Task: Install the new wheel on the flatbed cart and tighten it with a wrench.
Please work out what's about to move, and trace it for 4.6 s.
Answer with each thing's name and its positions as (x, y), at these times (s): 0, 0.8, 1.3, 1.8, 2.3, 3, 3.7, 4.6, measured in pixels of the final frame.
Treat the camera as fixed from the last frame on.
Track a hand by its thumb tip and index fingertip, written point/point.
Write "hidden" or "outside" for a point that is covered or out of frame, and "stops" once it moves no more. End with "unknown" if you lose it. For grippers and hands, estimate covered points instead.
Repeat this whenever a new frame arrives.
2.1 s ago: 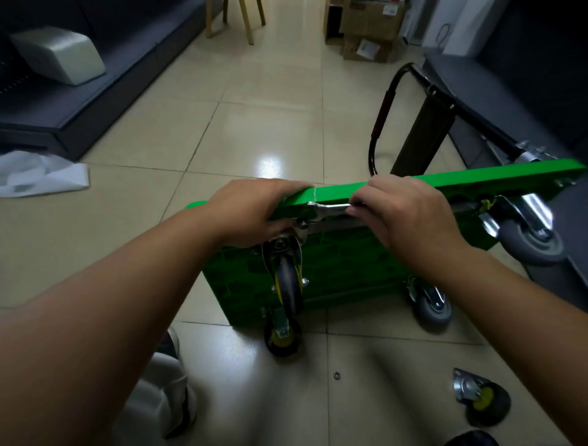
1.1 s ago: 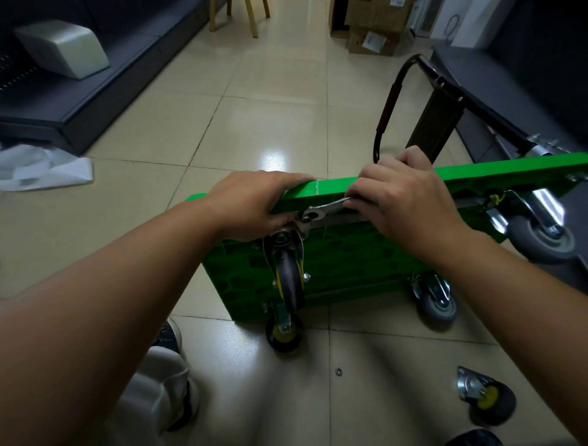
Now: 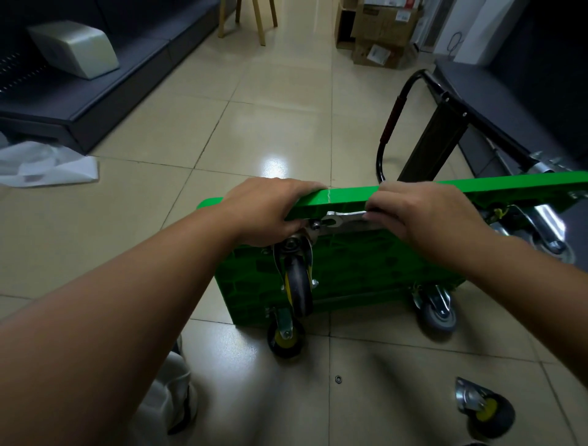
silver open-end wrench: (358, 217) (343, 225) (334, 248) (352, 217) (336, 204) (344, 219) (328, 249) (345, 224)
right hand: (367, 213)/(376, 212) (351, 226)/(366, 230) (336, 255)/(333, 269) (362, 210)/(375, 206) (335, 195)/(358, 189) (344, 216)/(375, 214) (330, 258)/(323, 275) (350, 222)/(375, 233)

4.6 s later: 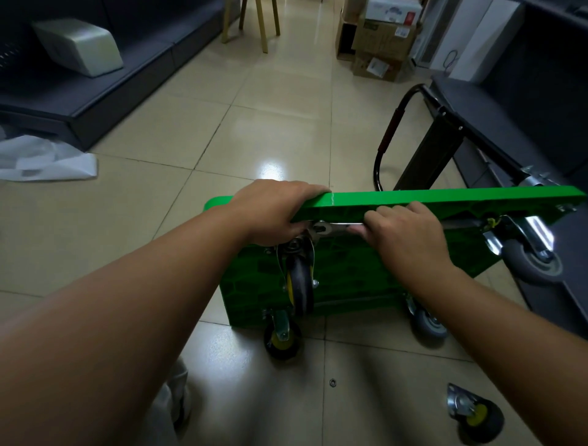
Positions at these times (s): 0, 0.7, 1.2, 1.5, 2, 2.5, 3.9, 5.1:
silver open-end wrench: (347, 227) (373, 275) (349, 222) (346, 223) (322, 244) (362, 233) (327, 243) (341, 238)
left hand: (308, 216)/(329, 178) (307, 218)/(340, 180) (309, 217)/(344, 183) stops
right hand: (352, 226)/(376, 236) (374, 276)/(396, 296) (354, 219)/(381, 218) (352, 217)/(380, 222) (320, 245)/(317, 273) (369, 234)/(395, 230) (326, 245)/(330, 271) (344, 241)/(363, 255)

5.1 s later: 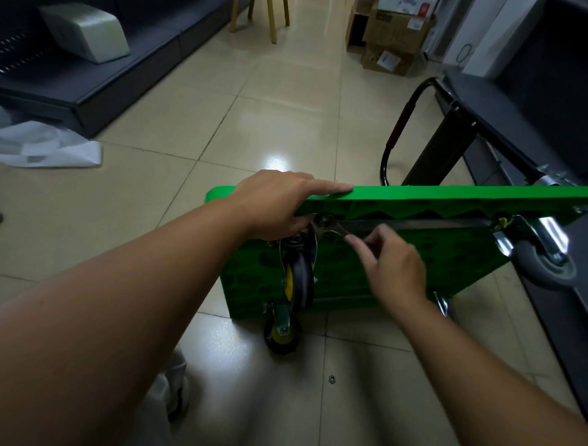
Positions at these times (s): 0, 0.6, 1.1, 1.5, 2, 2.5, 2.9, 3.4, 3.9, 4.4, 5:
silver open-end wrench: (346, 234) (383, 249) (350, 211) (351, 215) (353, 222) (330, 246) (368, 224) (350, 209) (352, 225) (341, 255) (347, 211)
right hand: (350, 237)/(368, 251) (378, 256)/(408, 261) (358, 206)/(386, 189) (360, 210)/(389, 193) (356, 221)/(387, 223) (333, 257)/(343, 284) (369, 227)/(407, 219) (350, 206)/(379, 184) (352, 229)/(386, 238) (344, 264)/(360, 289) (364, 198)/(376, 187)

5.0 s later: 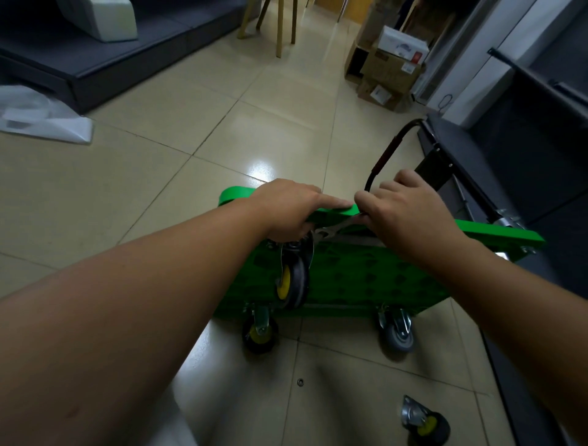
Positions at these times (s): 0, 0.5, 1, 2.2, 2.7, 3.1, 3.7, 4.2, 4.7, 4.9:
silver open-end wrench: (345, 223) (349, 236) (327, 255) (356, 211) (351, 211) (352, 225) (322, 258) (362, 231) (354, 228) (345, 242)
right hand: (361, 214)/(373, 206) (360, 243)/(377, 249) (326, 264)/(328, 281) (371, 207)/(386, 199) (359, 203)/(374, 194) (366, 228)/(385, 225) (325, 274)/(327, 285) (376, 232)/(396, 230) (365, 229)/(388, 229) (350, 249)/(366, 259)

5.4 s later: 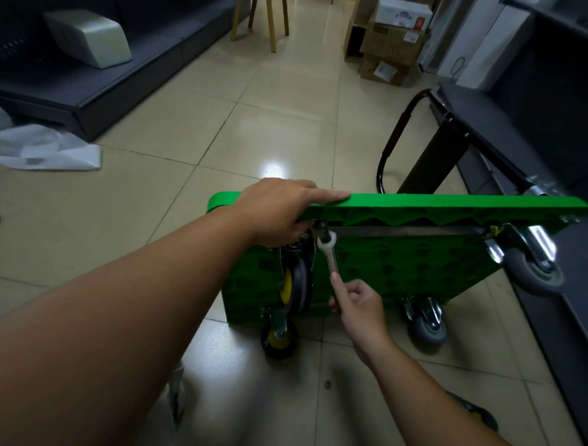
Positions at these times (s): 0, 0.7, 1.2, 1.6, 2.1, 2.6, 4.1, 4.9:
silver open-end wrench: (332, 264) (360, 226) (354, 234) (345, 239) (326, 268) (370, 226) (345, 246) (371, 282)
right hand: (332, 278)/(334, 298) (376, 223)/(401, 221) (365, 239)/(384, 239) (355, 245)/(368, 254) (329, 285)/(334, 306) (385, 228)/(413, 226) (346, 253)/(361, 268) (370, 282)/(404, 290)

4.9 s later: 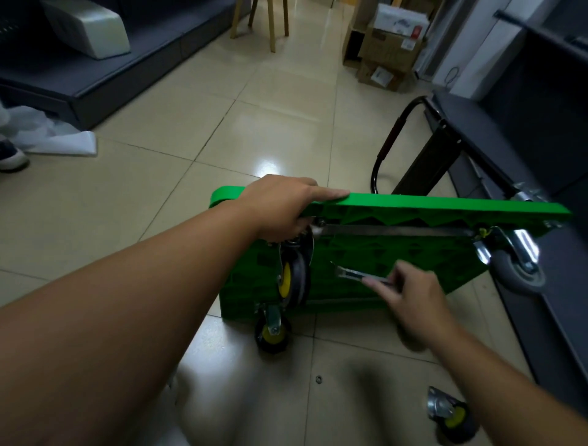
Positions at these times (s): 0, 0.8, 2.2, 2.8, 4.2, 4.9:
silver open-end wrench: (367, 278) (353, 208) (349, 215) (348, 216) (351, 218) (351, 226)
right hand: (365, 277)/(397, 286) (353, 207)/(382, 183) (355, 213)/(392, 202) (356, 213)/(392, 206) (372, 204)/(392, 207) (372, 215)/(387, 222)

